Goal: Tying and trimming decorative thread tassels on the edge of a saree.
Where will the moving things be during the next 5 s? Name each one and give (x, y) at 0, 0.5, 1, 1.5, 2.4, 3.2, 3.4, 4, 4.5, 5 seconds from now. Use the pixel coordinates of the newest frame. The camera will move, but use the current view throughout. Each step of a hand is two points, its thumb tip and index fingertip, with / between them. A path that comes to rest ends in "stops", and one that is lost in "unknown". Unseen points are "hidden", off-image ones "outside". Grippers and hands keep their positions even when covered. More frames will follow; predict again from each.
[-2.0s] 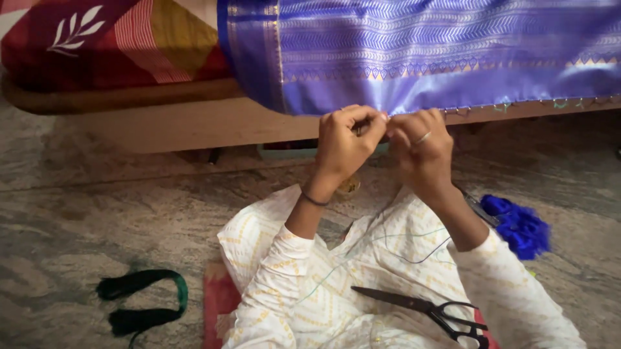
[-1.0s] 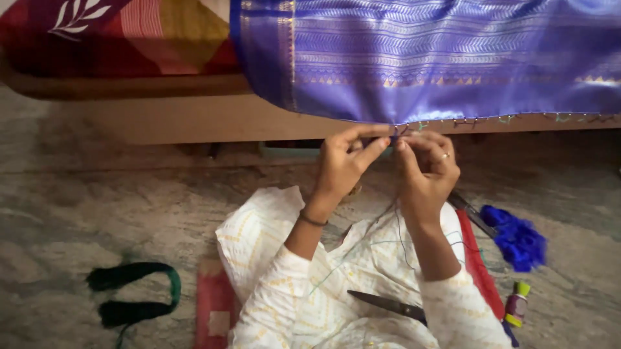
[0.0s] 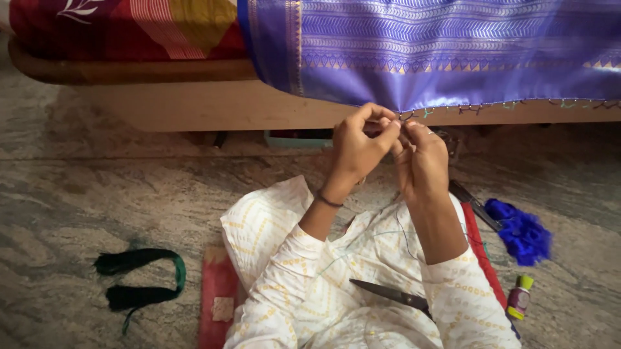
black-handled scissors: (408, 300) (408, 300) (408, 300) (408, 300) (408, 300) (418, 310) (419, 310) (429, 309) (464, 242) (464, 171)
dark blue thread with needle: (400, 223) (407, 232) (405, 232) (400, 225) (394, 212) (418, 237) (418, 235) (411, 229) (410, 224) (413, 218)
left hand: (393, 122)/(390, 118) (396, 112)/(401, 124) (406, 123)/(408, 116) (399, 119)/(402, 117) (380, 144)/(382, 145) (377, 124)/(393, 119) (378, 119)/(394, 115) (358, 129)/(356, 131) (385, 116)/(388, 114) (378, 126)/(381, 127)
right hand: (414, 123)/(406, 124) (406, 133)/(400, 127) (421, 121)/(418, 120) (406, 129)/(412, 121) (409, 129)/(402, 131) (436, 319)/(432, 312) (446, 326)/(435, 313) (461, 342)/(447, 311) (466, 275)/(474, 263) (469, 213)/(496, 204)

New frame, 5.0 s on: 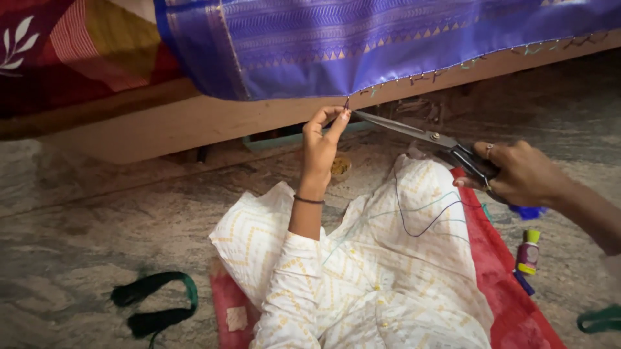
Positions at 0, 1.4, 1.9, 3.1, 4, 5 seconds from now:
black-handled scissors: (441, 141) (386, 306) (391, 289) stops
dark blue thread with needle: (399, 199) (390, 209) (353, 194) (350, 206) (295, 199) (284, 204)
left hand: (346, 114)/(349, 113) (347, 109)/(347, 113) (213, 146)/(206, 143) (341, 149)/(337, 146) (350, 147)/(361, 146) (348, 154)/(356, 152)
right hand: (455, 182)/(483, 167) (420, 298)/(410, 280) (413, 207)/(406, 208) (449, 193)/(445, 188) (370, 155)/(367, 146) (361, 157)/(362, 152)

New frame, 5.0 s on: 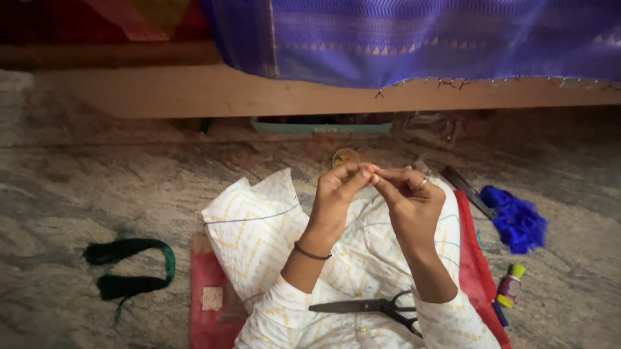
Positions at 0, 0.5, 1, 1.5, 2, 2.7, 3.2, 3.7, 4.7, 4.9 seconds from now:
dark blue thread with needle: (286, 211) (293, 217) (277, 230) (269, 223) (271, 227) (339, 233) (405, 172) (424, 194) (400, 202) (378, 197)
left hand: (363, 171)/(372, 170) (364, 157)/(362, 153) (357, 122)/(355, 124) (355, 120)/(356, 120) (359, 121)/(360, 122) (361, 123)/(366, 118) (352, 132)/(356, 127) (358, 124)/(363, 120) (369, 110)/(379, 108) (369, 111)/(376, 110)
right hand: (377, 177)/(379, 172) (401, 151)/(399, 148) (386, 139)/(385, 130) (364, 131)/(368, 126) (369, 129)/(371, 124) (367, 128)/(366, 123) (445, 231)/(448, 228) unknown

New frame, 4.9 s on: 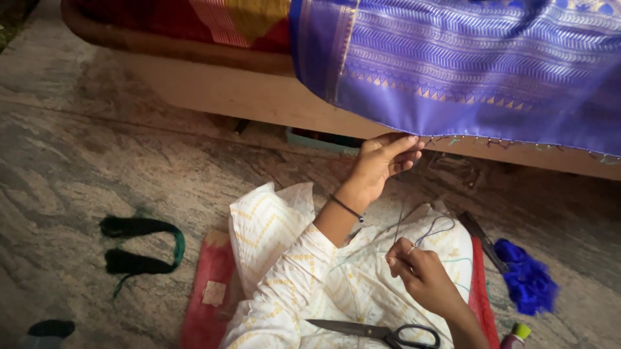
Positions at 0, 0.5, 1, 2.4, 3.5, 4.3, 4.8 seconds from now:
dark blue thread with needle: (400, 221) (428, 187) (426, 194) (425, 165) (418, 163) (400, 150) (379, 246)
left hand: (409, 140)/(415, 140) (400, 158)/(397, 154) (408, 178)/(405, 175) (402, 173)/(405, 172) (394, 173)/(401, 170) (355, 179)/(360, 177) (393, 167)/(399, 167)
right hand: (391, 261)/(394, 262) (444, 203)/(441, 196) (431, 174)/(429, 169) (439, 163)/(436, 160) (404, 191)/(402, 188) (441, 202)/(441, 186) (384, 291)/(377, 282)

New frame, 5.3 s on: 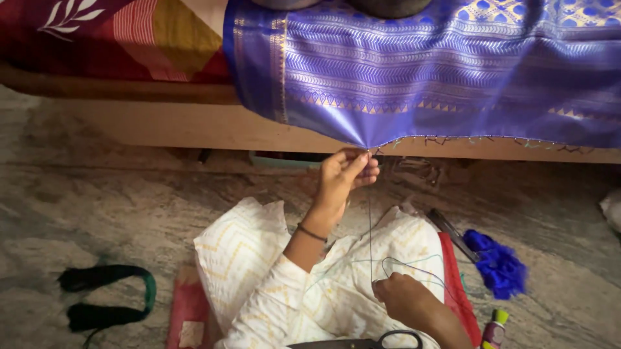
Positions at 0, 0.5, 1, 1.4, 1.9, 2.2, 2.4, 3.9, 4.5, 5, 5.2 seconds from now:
dark blue thread with needle: (371, 242) (369, 249) (388, 245) (382, 229) (370, 228) (380, 233) (381, 237) (363, 235) (367, 231) (365, 232) (370, 238)
left hand: (362, 157)/(367, 157) (363, 158)/(368, 157) (358, 157)/(358, 160) (353, 139)/(357, 151) (372, 134)/(370, 139) (372, 140)/(371, 136) (365, 143)/(368, 144) (345, 149)/(346, 161) (342, 138)/(347, 154) (342, 133)/(345, 150) (355, 128)/(358, 154)
right hand: (390, 296)/(386, 295) (390, 298)/(387, 297) (368, 160)/(364, 155) (380, 155)/(382, 149) (382, 146)/(378, 142) (386, 140)/(383, 140) (381, 144)/(391, 134) (371, 161)/(373, 157) (361, 156)/(370, 153) (370, 152)/(370, 147) (364, 156)/(362, 152)

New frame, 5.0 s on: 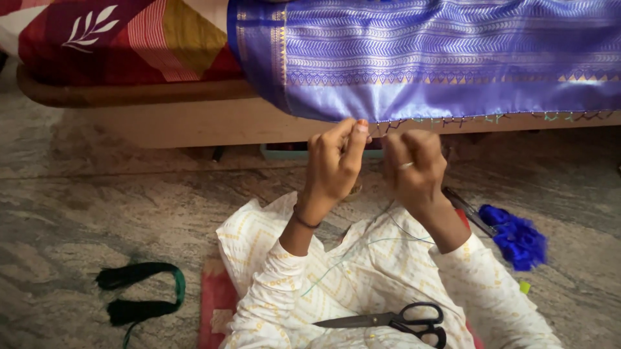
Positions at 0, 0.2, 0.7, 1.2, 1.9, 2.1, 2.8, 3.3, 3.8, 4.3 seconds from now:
dark blue thread with needle: (393, 221) (399, 226) (399, 224) (391, 220) (406, 220) (411, 221) (398, 230) (373, 225) (365, 205) (407, 228)
left hand: (363, 122)/(367, 140) (377, 115)/(380, 142) (379, 125)/(375, 141) (361, 126)/(372, 144) (389, 115)/(389, 140) (395, 132)/(397, 128) (376, 135)/(378, 133) (349, 154)/(349, 155) (363, 160)/(365, 166) (365, 137)/(364, 129)
right hand: (392, 139)/(392, 134) (386, 144)/(384, 140) (386, 149)/(387, 149) (383, 142)/(392, 132) (393, 145)/(386, 136) (401, 136)/(404, 133) (385, 145)/(391, 134) (381, 149)/(380, 149) (375, 138)/(376, 143) (390, 265)/(391, 266)

